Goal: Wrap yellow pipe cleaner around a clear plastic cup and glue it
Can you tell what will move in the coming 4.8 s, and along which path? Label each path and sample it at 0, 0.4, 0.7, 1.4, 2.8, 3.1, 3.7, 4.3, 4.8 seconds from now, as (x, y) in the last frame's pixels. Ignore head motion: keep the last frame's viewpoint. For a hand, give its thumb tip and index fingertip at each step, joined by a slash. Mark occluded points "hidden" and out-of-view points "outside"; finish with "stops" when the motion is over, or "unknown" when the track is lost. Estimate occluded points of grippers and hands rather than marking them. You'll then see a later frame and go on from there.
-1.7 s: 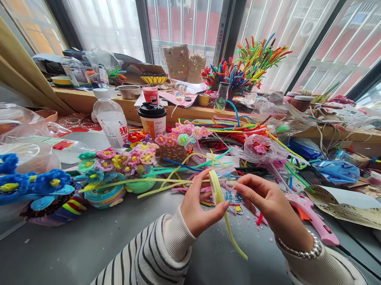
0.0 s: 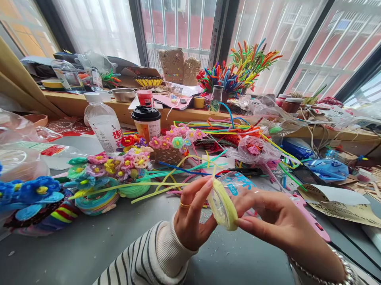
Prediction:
clear plastic cup: (233, 198) (233, 197) (233, 197) (233, 197) (233, 198) (231, 198) (219, 185) (217, 179) (210, 178)
yellow pipe cleaner: (224, 204) (225, 204) (225, 204) (225, 204) (224, 205) (221, 206) (207, 192) (210, 188) (208, 190)
left hand: (217, 208)/(213, 184) (219, 209)/(215, 183) (219, 209)/(213, 183) (217, 207)/(214, 183) (219, 209)/(210, 185) (219, 210)/(218, 192) (220, 206)/(202, 175) (210, 188)/(208, 176) (200, 178)/(206, 179)
right hand: (235, 224)/(233, 225) (236, 222)/(233, 223) (236, 220)/(233, 224) (236, 220)/(235, 227) (235, 221)/(236, 228) (234, 224)/(234, 227) (237, 200)/(229, 189) (234, 190)/(232, 189) (250, 179)/(245, 174)

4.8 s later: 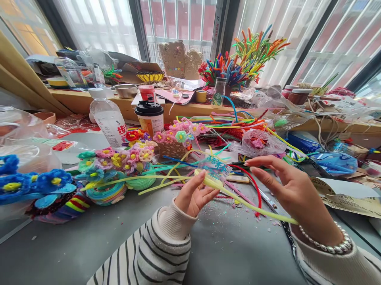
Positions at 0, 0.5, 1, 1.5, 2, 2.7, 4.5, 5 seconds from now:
clear plastic cup: (214, 170) (211, 167) (212, 170) (208, 169) (186, 154) (170, 150) (184, 158) (188, 161)
yellow pipe cleaner: (211, 182) (212, 177) (215, 180) (214, 177) (185, 167) (170, 160) (190, 166) (191, 169)
black-handled scissors: (281, 219) (281, 219) (281, 219) (281, 219) (281, 219) (308, 254) hidden hidden
left hand: (204, 171)/(210, 172) (199, 166)/(211, 170) (207, 174)/(210, 175) (207, 176)/(203, 174) (198, 174)/(165, 150) (177, 161)/(156, 150) (187, 165)/(179, 164) (193, 168)/(179, 164)
right hand: (253, 171)/(248, 166) (232, 184)/(229, 171) (229, 180)/(227, 179) (233, 176)/(230, 174) (241, 190)/(239, 190) (267, 197)/(262, 199) unknown

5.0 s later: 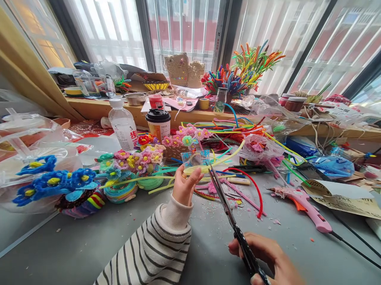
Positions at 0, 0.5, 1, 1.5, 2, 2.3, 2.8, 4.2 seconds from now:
black-handled scissors: hidden (234, 219) (230, 211) (229, 205) (227, 204) (225, 203) (227, 211) (226, 214)

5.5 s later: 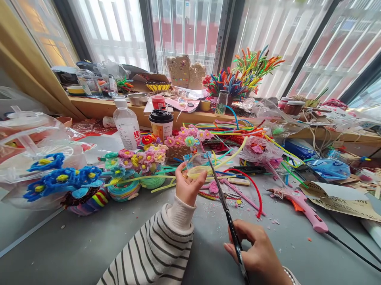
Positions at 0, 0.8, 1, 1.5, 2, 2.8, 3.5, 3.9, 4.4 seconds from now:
clear plastic cup: (198, 165) (201, 165) (202, 165) (201, 164) (201, 165) (201, 165) (201, 165) (200, 164) (207, 166)
yellow pipe cleaner: (199, 172) (202, 173) (202, 173) (201, 172) (201, 172) (201, 173) (201, 173) (201, 172) (208, 175)
black-handled scissors: (228, 214) (234, 208) (234, 204) (234, 207) (233, 208) (231, 212) (232, 212) (247, 205) (247, 209)
left hand: (205, 171)/(186, 164) (206, 173)/(191, 163) (206, 173)/(192, 163) (206, 172)/(192, 163) (207, 173)/(191, 163) (207, 173)/(190, 163) (208, 173)/(190, 163) (204, 171)/(191, 163) (208, 173)/(196, 164)
right hand: (222, 248)/(234, 249) (230, 243)/(244, 237) (232, 242)/(243, 232) (230, 239)/(241, 232) (229, 243)/(240, 235) (228, 244)/(238, 245) (230, 244)/(241, 247) (240, 227)/(249, 236) (251, 205)/(251, 203)

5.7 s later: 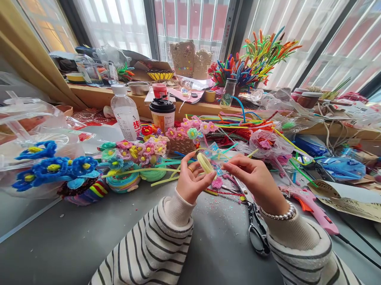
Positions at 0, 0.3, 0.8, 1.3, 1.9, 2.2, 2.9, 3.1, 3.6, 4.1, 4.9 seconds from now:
clear plastic cup: (213, 161) (221, 166) (227, 164) (226, 165) (226, 181) (222, 171) (211, 164) (210, 163) (204, 160) (204, 160) (201, 155)
yellow pipe cleaner: (205, 165) (214, 168) (218, 165) (217, 168) (220, 188) (217, 179) (217, 173) (215, 172) (209, 169) (208, 167) (208, 164)
left hand: (217, 173)/(196, 155) (224, 181)/(200, 154) (222, 179)/(201, 153) (224, 182)/(204, 152) (218, 170)/(215, 171) (211, 165)/(213, 168) (214, 174)/(209, 162) (218, 178)/(204, 157) (218, 180)/(189, 152) (220, 180)/(188, 151) (212, 169)/(192, 151)
right hand: (224, 167)/(224, 173) (220, 174)/(221, 179) (226, 170)/(223, 175) (223, 175)/(225, 178) (225, 191)/(231, 194) (233, 166)/(232, 164) (229, 169)/(229, 171) (229, 172)/(231, 172) (228, 172)/(230, 172) (286, 176)/(284, 177) (297, 201)/(306, 207)

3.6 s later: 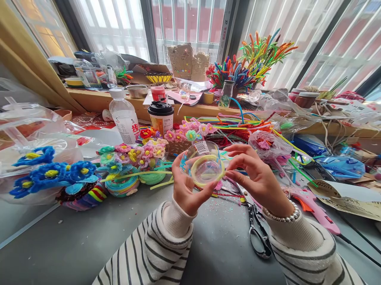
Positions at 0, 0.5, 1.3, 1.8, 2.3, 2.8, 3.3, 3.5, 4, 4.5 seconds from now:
clear plastic cup: (202, 162) (202, 163) (200, 158) (215, 158) (224, 166) (226, 169) stops
yellow pipe cleaner: (208, 171) (206, 169) (207, 166) (219, 164) (230, 178) (231, 180) stops
pink hot glue gun: (310, 202) (306, 199) (303, 197) (318, 173) (290, 166) (287, 169) stops
left hand: (217, 182)/(187, 154) (219, 182)/(187, 154) (211, 171)/(191, 154) (209, 161)/(221, 162) (218, 177)/(225, 172) (221, 177)/(228, 173) stops
right hand: (227, 174)/(229, 174) (285, 177)/(283, 177) (297, 202)/(307, 207) (312, 185)/(315, 183) (278, 181)/(294, 170) (276, 183)/(291, 170) (278, 185)/(293, 171) stops

